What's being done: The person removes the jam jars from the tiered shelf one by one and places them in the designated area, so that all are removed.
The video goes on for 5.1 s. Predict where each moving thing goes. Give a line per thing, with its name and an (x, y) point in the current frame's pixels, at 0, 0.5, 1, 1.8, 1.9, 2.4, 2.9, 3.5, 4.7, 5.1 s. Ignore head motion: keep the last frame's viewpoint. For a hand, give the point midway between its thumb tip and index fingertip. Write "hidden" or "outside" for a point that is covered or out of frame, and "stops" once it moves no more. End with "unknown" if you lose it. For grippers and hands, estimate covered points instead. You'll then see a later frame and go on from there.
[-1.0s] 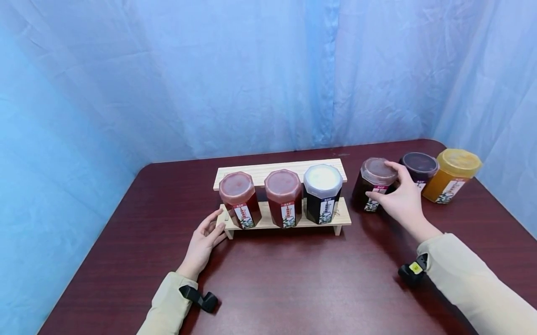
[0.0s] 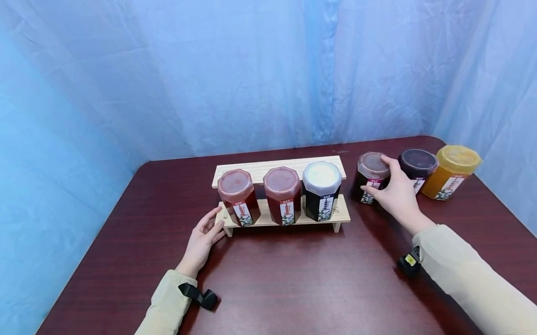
right hand: (376, 171) (376, 169) (376, 169) (380, 173) (381, 175) (382, 178) (379, 179) (356, 180) (324, 184) (324, 187)

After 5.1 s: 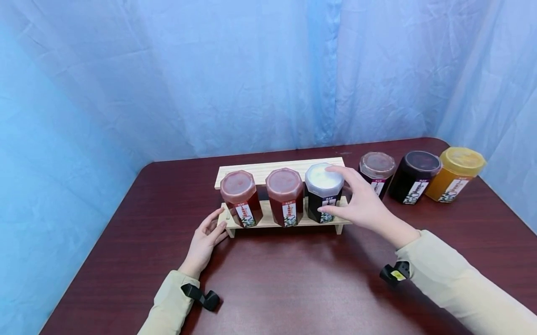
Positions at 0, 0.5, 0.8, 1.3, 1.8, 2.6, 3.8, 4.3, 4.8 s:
dark jam jar with white top: (323, 193) (323, 193) (323, 193) (323, 193) (323, 193) (324, 192) (352, 194) (382, 197) (426, 204)
right hand: (326, 189) (327, 189) (327, 189) (328, 189) (329, 189) (328, 188) (358, 191) (389, 197) (435, 205)

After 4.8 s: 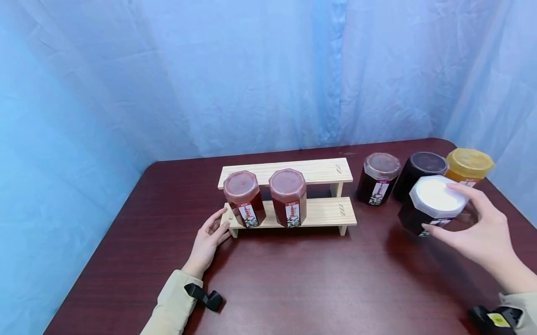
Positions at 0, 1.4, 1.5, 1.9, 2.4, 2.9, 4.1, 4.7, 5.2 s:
dark jam jar with white top: (431, 206) (484, 210) (485, 208) (487, 206) stops
right hand: (441, 207) (494, 205) (494, 204) (496, 202) (495, 200) (497, 200) (510, 183) (475, 180) (428, 189)

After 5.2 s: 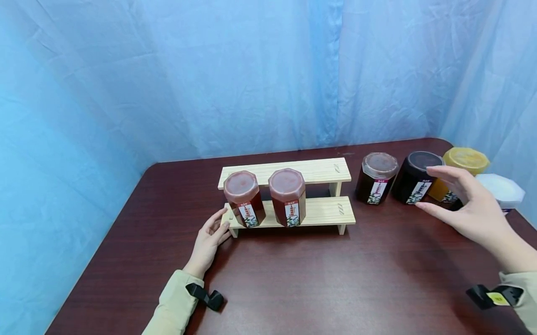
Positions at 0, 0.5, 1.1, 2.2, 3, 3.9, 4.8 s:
red jam jar: (288, 197) (288, 197) (288, 197) (288, 197) (288, 197) (289, 198) (300, 203)
right hand: (425, 187) (387, 190) (336, 185) (291, 197) (290, 196) (291, 197) (303, 201)

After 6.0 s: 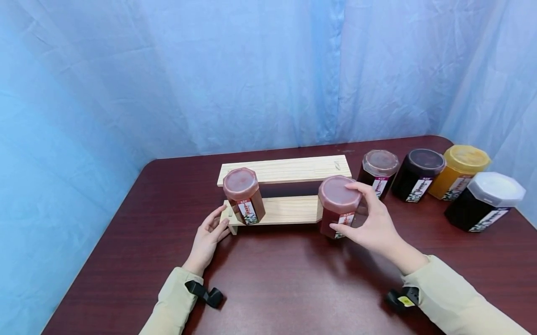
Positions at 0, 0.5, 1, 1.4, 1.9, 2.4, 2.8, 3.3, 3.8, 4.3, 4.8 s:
red jam jar: (339, 207) (363, 205) (390, 205) (405, 207) (415, 209) (422, 209) (427, 210) (430, 209) (433, 209) (432, 207) (432, 203)
right hand: (342, 205) (367, 203) (393, 203) (407, 205) (418, 205) (422, 204) (427, 204) (432, 203) (434, 202) (434, 200) (434, 197)

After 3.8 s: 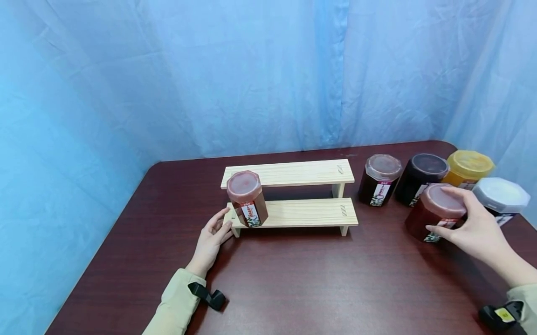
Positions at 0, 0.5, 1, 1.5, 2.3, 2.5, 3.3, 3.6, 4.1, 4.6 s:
right hand: (438, 207) (438, 204) (437, 201) (436, 201) (442, 204) (449, 207) (452, 209) (430, 211) (394, 204) (360, 201)

